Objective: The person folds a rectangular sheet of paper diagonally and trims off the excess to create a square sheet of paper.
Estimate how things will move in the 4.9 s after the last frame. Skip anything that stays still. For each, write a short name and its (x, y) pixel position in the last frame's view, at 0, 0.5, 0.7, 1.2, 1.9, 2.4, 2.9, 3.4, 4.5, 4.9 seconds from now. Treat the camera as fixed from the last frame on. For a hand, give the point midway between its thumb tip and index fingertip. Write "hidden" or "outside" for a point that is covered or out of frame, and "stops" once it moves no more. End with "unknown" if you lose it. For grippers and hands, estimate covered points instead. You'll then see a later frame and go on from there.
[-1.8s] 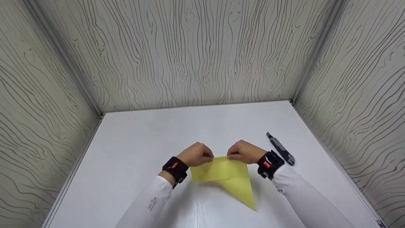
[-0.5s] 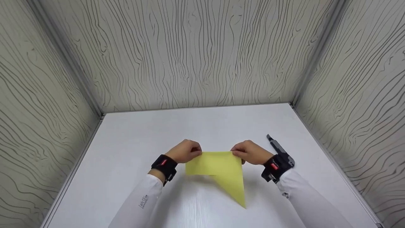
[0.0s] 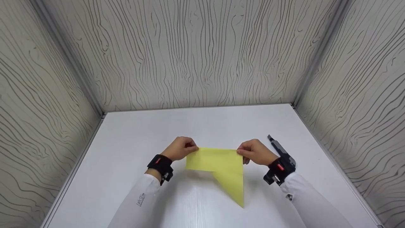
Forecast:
yellow sheet of paper: (222, 166) (221, 163) (221, 164) (219, 169) (220, 156) (220, 157) (223, 161) stops
left hand: (202, 154) (201, 148) (201, 150) (203, 147) (207, 150) (218, 178) (218, 187) (219, 187) (220, 183) (220, 183)
right hand: (241, 160) (243, 159) (243, 161) (238, 167) (240, 159) (240, 163) (242, 171) (244, 178) (264, 162) (285, 159)

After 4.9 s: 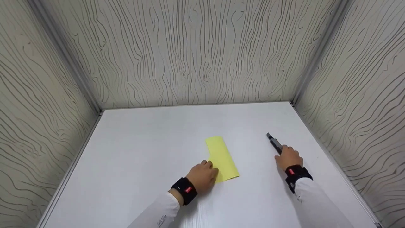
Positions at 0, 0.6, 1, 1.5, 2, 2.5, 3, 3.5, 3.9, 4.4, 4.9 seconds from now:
yellow sheet of paper: (221, 159) (218, 156) (215, 154) stops
black and gray utility knife: (280, 149) (274, 155) (262, 161) (254, 171) (248, 179) (245, 177) (249, 175) stops
left hand: (219, 181) (217, 177) (215, 176) (213, 177) (213, 176) (213, 177) (213, 177) (216, 166) (223, 171) (222, 176) (223, 176)
right hand: (284, 157) (280, 163) (266, 168) (256, 180) (251, 188) (247, 186) (252, 184) stops

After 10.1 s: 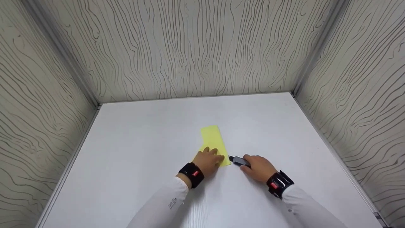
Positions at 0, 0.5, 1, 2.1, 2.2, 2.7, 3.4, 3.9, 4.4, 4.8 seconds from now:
black and gray utility knife: (244, 163) (243, 161) (243, 160) (242, 157) (242, 157) (242, 156) (241, 154) (240, 154) (242, 160) (241, 162)
right hand: (247, 171) (246, 169) (246, 168) (245, 165) (245, 164) (244, 163) (244, 162) (244, 162) (245, 168) (244, 171)

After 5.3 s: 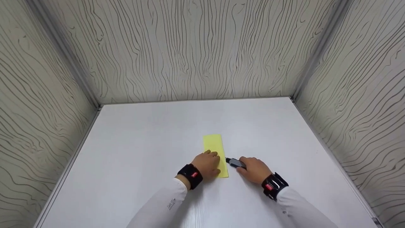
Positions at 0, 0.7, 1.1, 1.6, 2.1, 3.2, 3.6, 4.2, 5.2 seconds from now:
yellow sheet of paper: (215, 156) (215, 156) (215, 155) (215, 156) (215, 155) (215, 155) (215, 157) (214, 164) (214, 164)
black and gray utility knife: (240, 165) (239, 162) (238, 161) (238, 159) (238, 159) (238, 156) (238, 157) (238, 163) (238, 162)
right hand: (243, 173) (242, 170) (242, 169) (241, 168) (241, 167) (240, 164) (240, 165) (241, 171) (241, 170)

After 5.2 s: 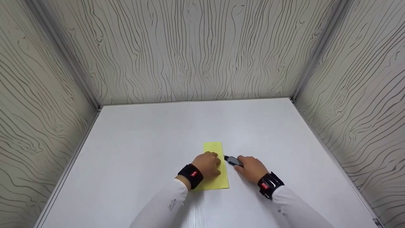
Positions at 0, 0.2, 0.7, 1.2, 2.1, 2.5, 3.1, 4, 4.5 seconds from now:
black and gray utility knife: (238, 163) (239, 162) (238, 161) (237, 159) (238, 157) (237, 156) (236, 155) (235, 152) (234, 151)
right hand: (241, 171) (242, 171) (241, 169) (241, 167) (241, 166) (240, 165) (239, 163) (238, 160) (237, 159)

